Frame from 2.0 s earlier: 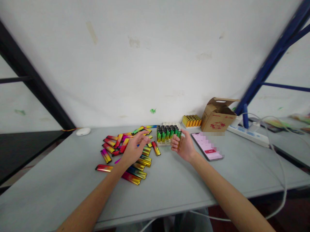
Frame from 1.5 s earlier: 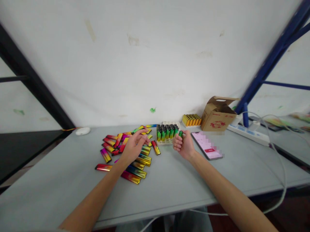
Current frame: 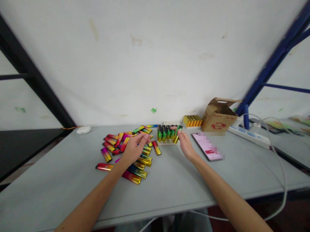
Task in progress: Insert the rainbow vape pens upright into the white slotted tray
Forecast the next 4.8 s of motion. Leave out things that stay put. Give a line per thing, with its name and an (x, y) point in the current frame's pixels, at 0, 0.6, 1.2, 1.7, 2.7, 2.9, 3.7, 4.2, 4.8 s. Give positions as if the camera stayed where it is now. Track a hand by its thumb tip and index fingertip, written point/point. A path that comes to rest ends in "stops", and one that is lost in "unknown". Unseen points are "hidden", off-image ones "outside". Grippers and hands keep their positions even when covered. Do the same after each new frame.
blue-gold gradient vape pen: hidden hidden hidden hidden (147, 139) (147, 139) (145, 139) (157, 144) (157, 142)
left hand: (147, 135)/(151, 138) (151, 143)/(152, 140) (157, 152)/(158, 142) (150, 145)/(149, 137) (144, 143)/(146, 138) (144, 141)/(146, 137) (147, 138)/(147, 134) (152, 139)/(151, 137) (135, 136)/(133, 133)
right hand: (178, 130)/(171, 130) (172, 136)/(175, 133) (173, 136)/(172, 131) (173, 138)/(172, 128) (172, 139)/(174, 126) (171, 140)/(174, 126) (175, 135)/(176, 126) (162, 149)/(160, 142) (163, 145)/(160, 141)

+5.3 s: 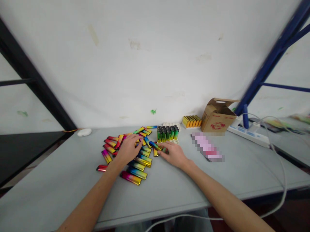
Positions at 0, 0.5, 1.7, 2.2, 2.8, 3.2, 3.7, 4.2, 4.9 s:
blue-gold gradient vape pen: (155, 146) (154, 148) (148, 144) stops
green-gold gradient vape pen: (139, 131) (139, 131) (139, 131) (139, 131) (139, 131) (139, 131) (139, 131) (140, 132) (158, 148)
red-gold gradient vape pen: (155, 151) (155, 151) (158, 151) (156, 149) (154, 144) stops
left hand: (142, 141)/(143, 140) (152, 153)/(152, 143) (143, 141)/(145, 136) (131, 139)/(136, 137) (129, 139)/(132, 138) (133, 141)/(132, 136) (140, 139)/(140, 134) (137, 138)/(140, 139) (155, 146)/(158, 141)
right hand: (159, 152)/(157, 146) (158, 157)/(154, 150) (157, 159)/(159, 149) (159, 157)/(156, 150) (157, 157)/(154, 150) (153, 166)/(150, 163) (156, 161)/(154, 159) (160, 154)/(158, 155) (159, 156)/(157, 145)

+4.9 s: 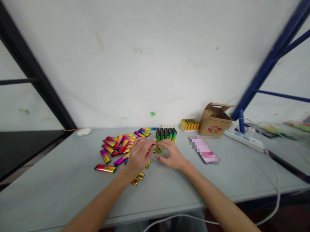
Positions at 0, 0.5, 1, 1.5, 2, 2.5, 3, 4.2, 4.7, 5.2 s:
green-gold gradient vape pen: (156, 149) (162, 149) (167, 141) (172, 140) (172, 142) (170, 144) (170, 144) (170, 144) (170, 145) (169, 146)
left hand: (153, 147)/(156, 142) (156, 148)/(159, 139) (151, 144)/(152, 135) (153, 145)/(155, 141) (154, 146)/(155, 141) (154, 146)/(156, 141) (154, 147)/(157, 141) (156, 148)/(158, 147) stops
right hand: (156, 156)/(156, 146) (163, 153)/(156, 149) (164, 142)/(164, 143) (173, 135)/(169, 135) (177, 134)/(174, 139) (173, 136)/(172, 141) (173, 135)/(171, 141) (173, 135)/(170, 141) (171, 138)/(170, 142) (170, 139)/(168, 143)

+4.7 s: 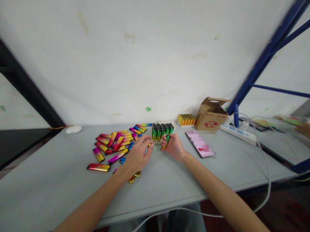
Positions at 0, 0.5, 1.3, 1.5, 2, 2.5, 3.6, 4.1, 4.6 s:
green-gold gradient vape pen: (167, 141) (166, 142) (172, 134) (175, 132) (174, 131) (170, 133) stops
left hand: (152, 145)/(154, 145) (152, 145)/(155, 146) (150, 144)/(152, 145) (150, 143)/(152, 144) (143, 139)/(144, 137) (141, 138)/(143, 138) (143, 140)/(144, 139) stops
right hand: (168, 134)/(166, 139) (166, 135)/(165, 139) (171, 130)/(172, 130) (173, 127)/(173, 129) (171, 131)/(169, 130) (167, 135)/(169, 131) (169, 133)/(170, 131) (169, 134)/(170, 130) (173, 132)/(171, 129)

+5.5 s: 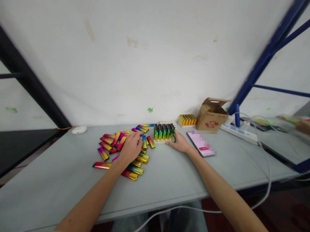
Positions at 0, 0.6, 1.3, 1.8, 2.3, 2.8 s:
left hand: (141, 137)/(144, 134) (137, 135)/(139, 133) (136, 136)/(138, 134) (136, 138)/(137, 136) (125, 137)/(131, 134) (115, 130)/(116, 129)
right hand: (166, 142)/(169, 129) (173, 145)/(173, 133) stops

